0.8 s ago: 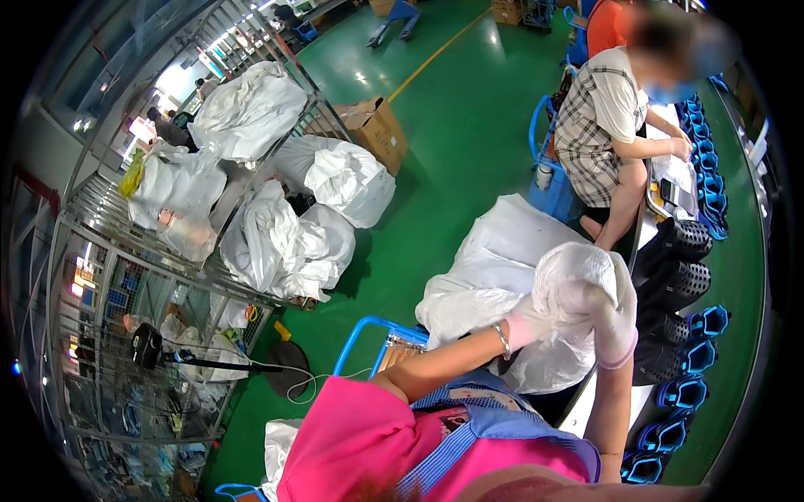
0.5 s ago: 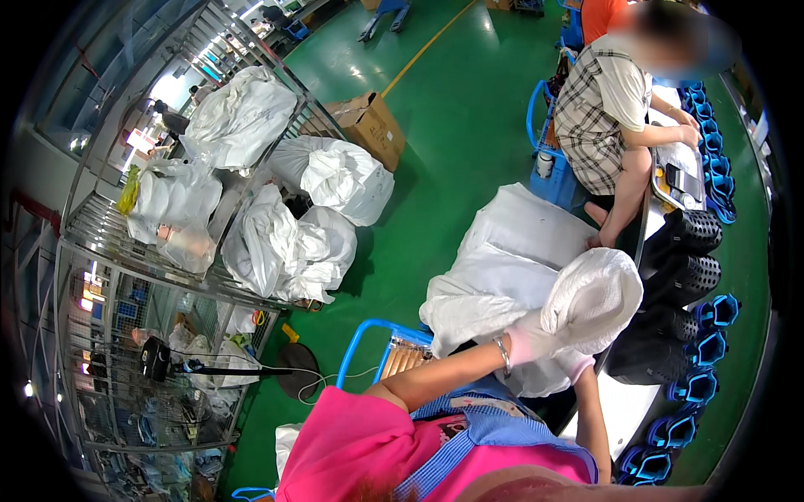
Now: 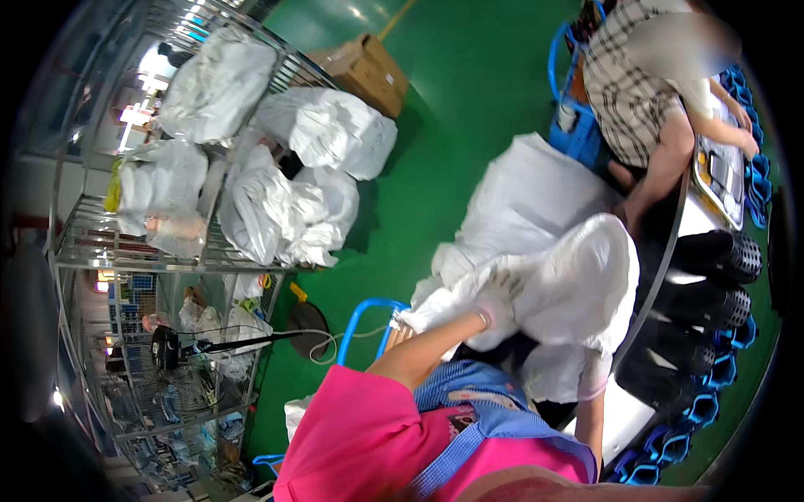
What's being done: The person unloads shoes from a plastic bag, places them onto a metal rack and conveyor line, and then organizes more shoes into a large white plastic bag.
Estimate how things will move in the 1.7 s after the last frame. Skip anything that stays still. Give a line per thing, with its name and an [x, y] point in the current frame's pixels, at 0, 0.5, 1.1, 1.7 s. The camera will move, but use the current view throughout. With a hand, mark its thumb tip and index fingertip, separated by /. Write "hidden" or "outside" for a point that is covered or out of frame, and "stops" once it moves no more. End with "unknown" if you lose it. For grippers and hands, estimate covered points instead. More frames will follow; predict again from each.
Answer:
large white woven plastic bag: [538, 270] [563, 267] [618, 288] [571, 281]
left hand: [523, 303]/[527, 277] [501, 279]/[508, 264] [570, 202]/[573, 179] [488, 247]/[477, 223]
right hand: [597, 342]/[602, 325] [590, 326]/[593, 308] [701, 289]/[714, 254] [656, 283]/[658, 271]

